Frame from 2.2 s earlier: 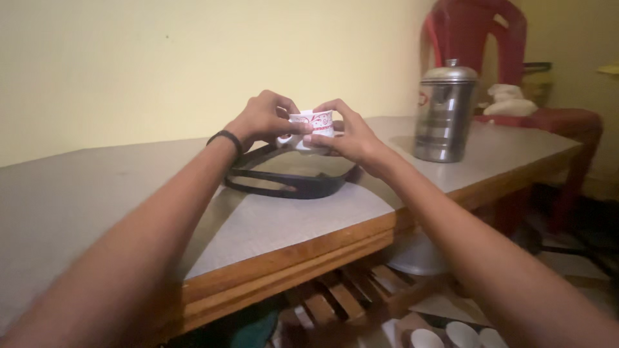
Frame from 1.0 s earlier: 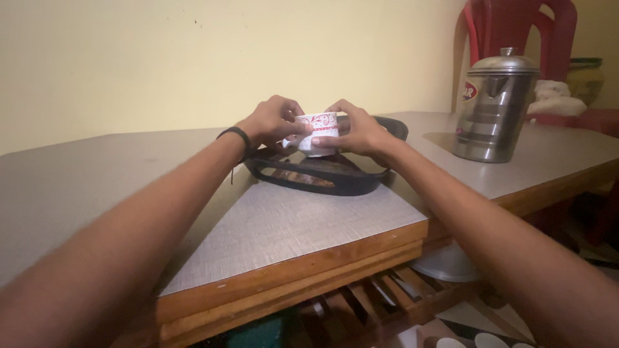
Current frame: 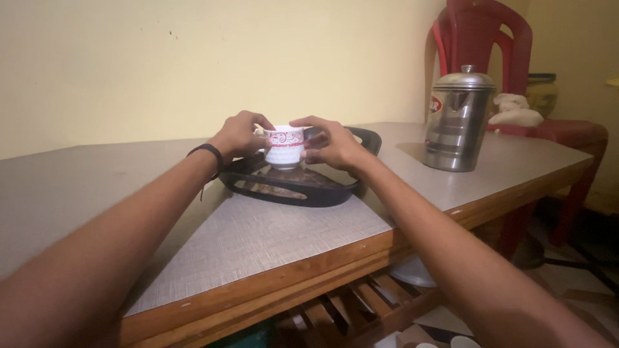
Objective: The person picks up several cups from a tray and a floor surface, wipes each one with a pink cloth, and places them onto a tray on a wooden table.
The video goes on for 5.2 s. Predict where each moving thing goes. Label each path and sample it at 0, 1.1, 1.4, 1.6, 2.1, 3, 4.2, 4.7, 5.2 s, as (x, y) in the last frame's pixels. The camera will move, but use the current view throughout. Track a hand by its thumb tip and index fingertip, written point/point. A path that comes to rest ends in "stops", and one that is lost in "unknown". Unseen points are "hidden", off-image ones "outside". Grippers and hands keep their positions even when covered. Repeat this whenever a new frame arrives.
white cup with red pattern: (283, 147) (296, 147) (296, 147) (296, 147) (296, 147) hidden hidden hidden hidden
white cup with red pattern: hidden hidden hidden outside outside outside outside (544, 346) outside
left hand: (269, 146)/(269, 132) (318, 101)/(305, 83) (407, 95)/(401, 66) (461, 100)/(454, 73) (535, 185)/(535, 159) (527, 286)/(519, 271) outside outside/(488, 306) outside/(463, 338)
right hand: (306, 156)/(294, 124) (382, 111)/(384, 101) (454, 103)/(461, 89) (512, 107)/(520, 91) outside (545, 273)/(558, 249) outside/(506, 328) (520, 333)/(523, 316) (502, 332)/(499, 323)

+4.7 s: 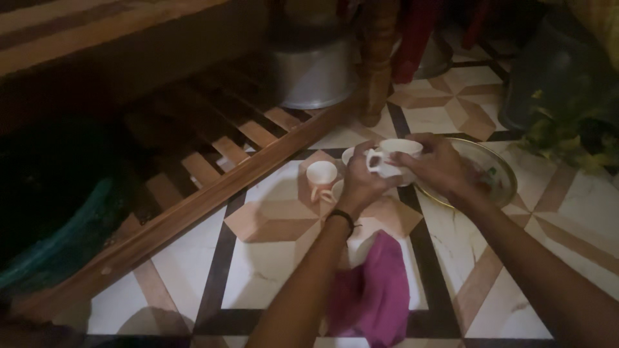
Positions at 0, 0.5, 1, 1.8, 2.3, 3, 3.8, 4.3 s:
white cup with red pattern: (397, 158) (345, 181) (345, 192) (333, 199) (341, 205) (351, 215) (361, 217) (357, 208)
pink cloth: (372, 290) (372, 290) (363, 310) (410, 181) (267, 263) (350, 246) (327, 280) (354, 243)
left hand: (404, 178)/(374, 142) (351, 186)/(344, 175) (351, 192)/(343, 179) (327, 189)/(337, 183) (329, 200)/(325, 186) (359, 217)/(361, 201) (375, 226)/(379, 216) (365, 218)/(371, 207)
right hand: (394, 158)/(403, 144) (381, 162)/(384, 156) (391, 256)/(382, 239) (458, 101)/(460, 104) (333, 181)/(332, 185) (359, 162)/(352, 177) (384, 183)/(387, 198) (395, 177)/(382, 181)

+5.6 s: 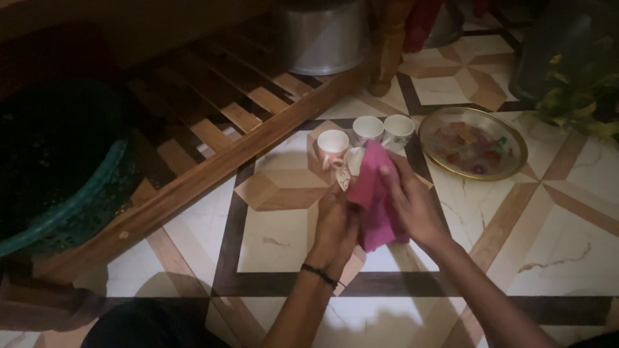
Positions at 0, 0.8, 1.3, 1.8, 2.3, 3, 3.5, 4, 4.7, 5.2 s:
white cup with red pattern: (347, 174) (362, 170) (364, 172) (348, 188) (350, 186) (347, 197) (356, 194) (351, 210) (351, 199) (345, 203)
pink cloth: (375, 198) (382, 221) (383, 222) (376, 217) (409, 199) (373, 185) (379, 248) (372, 188) (372, 245) (369, 250)
left hand: (349, 178)/(358, 170) (347, 178)/(356, 168) (349, 181)/(358, 171) (341, 164)/(365, 168) (331, 170)/(351, 163) (339, 168)/(362, 174) (342, 168)/(359, 173) (340, 178)/(366, 198) (341, 178)/(359, 182) (337, 177)/(362, 182)
right hand: (385, 170)/(384, 156) (380, 194)/(392, 195) (379, 201)/(377, 199) (383, 208)/(385, 195) (432, 180)/(430, 166) (357, 234)/(341, 222) (370, 235)/(352, 206) (385, 232)/(359, 220) (386, 235)/(355, 196) (362, 229)/(351, 219)

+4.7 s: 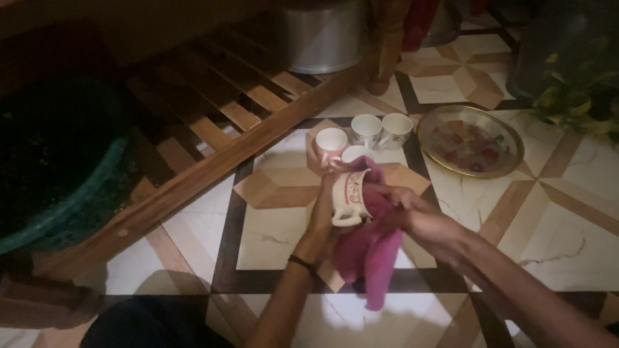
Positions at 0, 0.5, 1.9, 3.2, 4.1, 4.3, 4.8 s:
white cup with red pattern: (350, 196) (344, 199) (348, 207) (367, 185) (371, 171) (374, 172) (360, 174)
pink cloth: (371, 242) (369, 246) (369, 186) (399, 205) (378, 226) (384, 216) (394, 228)
left hand: (340, 175)/(358, 179) (337, 174)/(361, 178) (339, 178)/(362, 184) (352, 170)/(361, 163) (371, 187)/(375, 197) (372, 191)/(380, 193) (339, 179)/(356, 177)
right hand: (385, 231)/(355, 193) (361, 225)/(351, 215) (388, 229)/(362, 215) (436, 165)/(416, 156) (392, 152)/(390, 146) (407, 150)/(387, 159) (401, 195)/(397, 188)

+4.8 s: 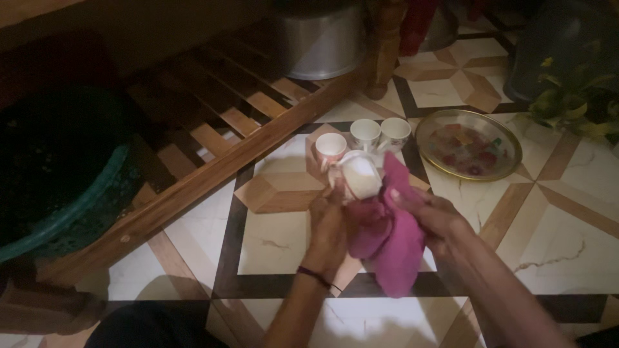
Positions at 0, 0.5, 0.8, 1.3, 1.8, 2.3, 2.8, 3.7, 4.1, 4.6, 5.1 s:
white cup with red pattern: (357, 177) (363, 182) (367, 185) (375, 170) (380, 206) (371, 201) (350, 191) (352, 215) (351, 207) (341, 214) (345, 197)
pink cloth: (392, 230) (375, 181) (383, 200) (376, 242) (403, 219) (401, 211) (393, 211) (366, 205) (381, 219) (345, 185) (400, 225)
left hand: (337, 182)/(353, 180) (366, 195)/(381, 192) (358, 188)/(370, 181) (364, 185)/(370, 169) (374, 202)/(377, 188) (359, 186)/(364, 175) (326, 174)/(354, 173) (334, 182)/(348, 179) (344, 183)/(340, 176) (327, 185)/(341, 180) (323, 175)/(352, 177)
right hand: (398, 197)/(394, 190) (372, 179)/(382, 156) (409, 162)/(393, 169) (400, 186)/(381, 185) (392, 166)/(386, 168) (406, 194)/(396, 170) (408, 194)/(398, 172) (379, 185)/(374, 187) (385, 184)/(393, 208) (353, 190)/(359, 171) (413, 195)/(411, 178)

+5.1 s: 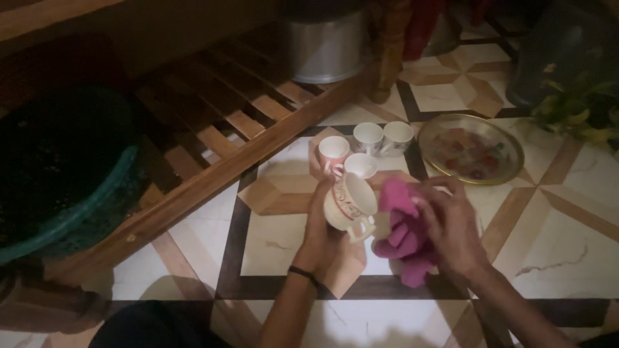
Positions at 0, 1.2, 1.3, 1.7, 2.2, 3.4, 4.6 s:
white cup with red pattern: (349, 202) (343, 197) (344, 202) (344, 212) (345, 221) (352, 230) (359, 190)
pink cloth: (404, 230) (385, 230) (384, 221) (372, 238) (374, 251) (391, 217) (417, 195)
left hand: (328, 180)/(356, 182) (316, 181)/(332, 175) (324, 178)/(339, 182) (328, 189)/(339, 193) (338, 190)/(354, 195) (346, 199)/(362, 204) (346, 184)/(360, 187)
right hand: (417, 201)/(415, 184) (421, 194)/(403, 177) (421, 188)/(404, 182) (370, 197)/(366, 197) (376, 252)/(362, 226) (370, 259)/(362, 242) (478, 147)/(429, 146)

